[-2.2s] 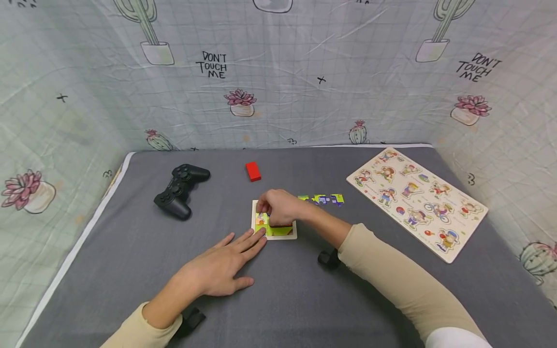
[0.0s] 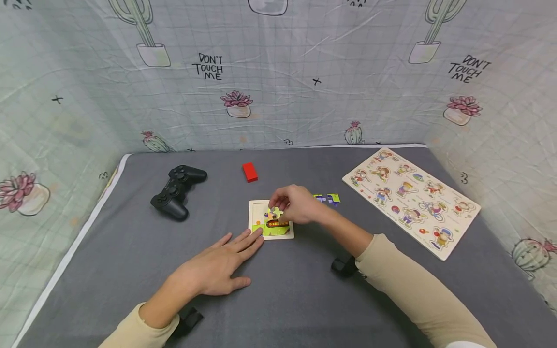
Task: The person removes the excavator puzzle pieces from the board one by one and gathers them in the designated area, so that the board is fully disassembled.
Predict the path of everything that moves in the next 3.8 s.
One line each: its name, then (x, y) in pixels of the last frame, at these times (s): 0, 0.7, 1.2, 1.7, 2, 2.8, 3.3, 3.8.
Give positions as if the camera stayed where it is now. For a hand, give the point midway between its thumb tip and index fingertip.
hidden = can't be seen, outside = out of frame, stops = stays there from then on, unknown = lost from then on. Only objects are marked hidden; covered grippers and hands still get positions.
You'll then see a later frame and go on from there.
green and orange puzzle piece: (273, 214) (290, 211) (300, 213) stops
right hand: (273, 216) (288, 214) (299, 215) (302, 217) (301, 217) (301, 217) (301, 217) (296, 215)

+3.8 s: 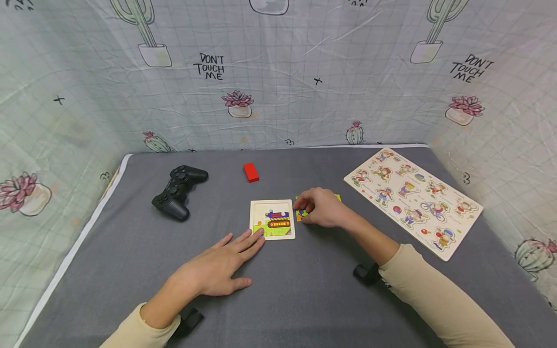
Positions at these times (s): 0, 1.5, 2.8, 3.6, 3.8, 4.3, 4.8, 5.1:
right hand: (297, 216) (271, 218) (271, 218) (269, 219) (270, 219) (270, 219) (272, 217) (275, 216)

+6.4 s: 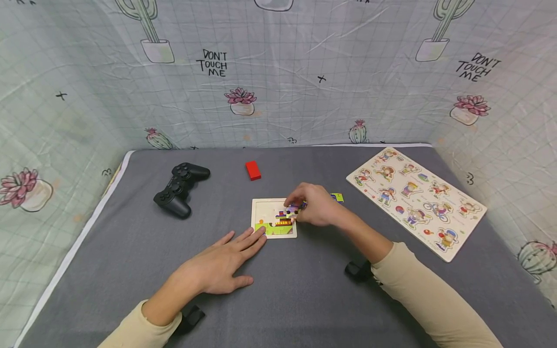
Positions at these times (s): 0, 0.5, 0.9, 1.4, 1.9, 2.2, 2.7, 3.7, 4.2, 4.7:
purple, red and green puzzle piece: (292, 213) (298, 213) (305, 212) (312, 213) (321, 213) (323, 213) (322, 214) (322, 214) (322, 214) hidden
right hand: (290, 212) (297, 211) (303, 213) (312, 213) (320, 212) (321, 213) (320, 213) (322, 214) (318, 212) (306, 211)

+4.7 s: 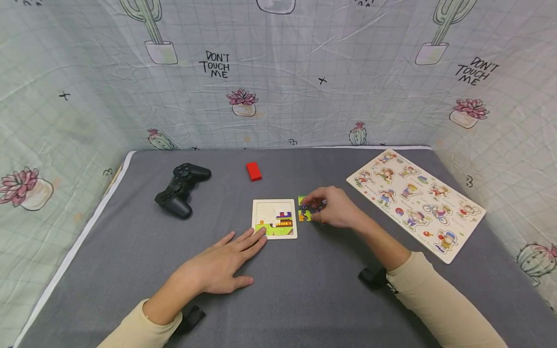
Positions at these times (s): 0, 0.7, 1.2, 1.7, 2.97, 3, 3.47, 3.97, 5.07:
right hand: (306, 212) (287, 216) (283, 219) (282, 218) (281, 220) (281, 220) (282, 220) (284, 219) (294, 217)

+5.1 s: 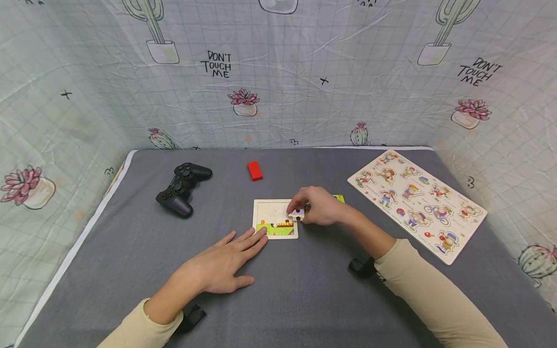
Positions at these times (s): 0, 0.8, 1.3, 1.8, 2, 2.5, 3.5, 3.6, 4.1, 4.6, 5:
purple and red puzzle piece: (296, 214) (305, 212) (314, 211) (324, 210) (328, 210) (336, 212) stops
right hand: (295, 217) (303, 216) (314, 215) (323, 214) (327, 214) (336, 214) (340, 214) (340, 215) (339, 216) (338, 216) (334, 213)

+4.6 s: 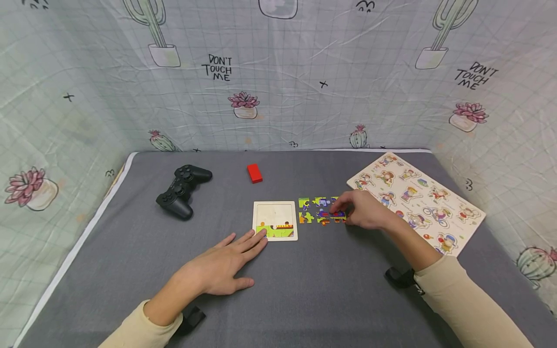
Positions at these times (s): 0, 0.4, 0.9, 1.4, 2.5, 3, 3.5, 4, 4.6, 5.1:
right hand: (338, 218) (333, 215) (314, 215) (288, 221) (264, 232) (265, 231) (263, 231) (262, 231) (264, 230) (268, 230)

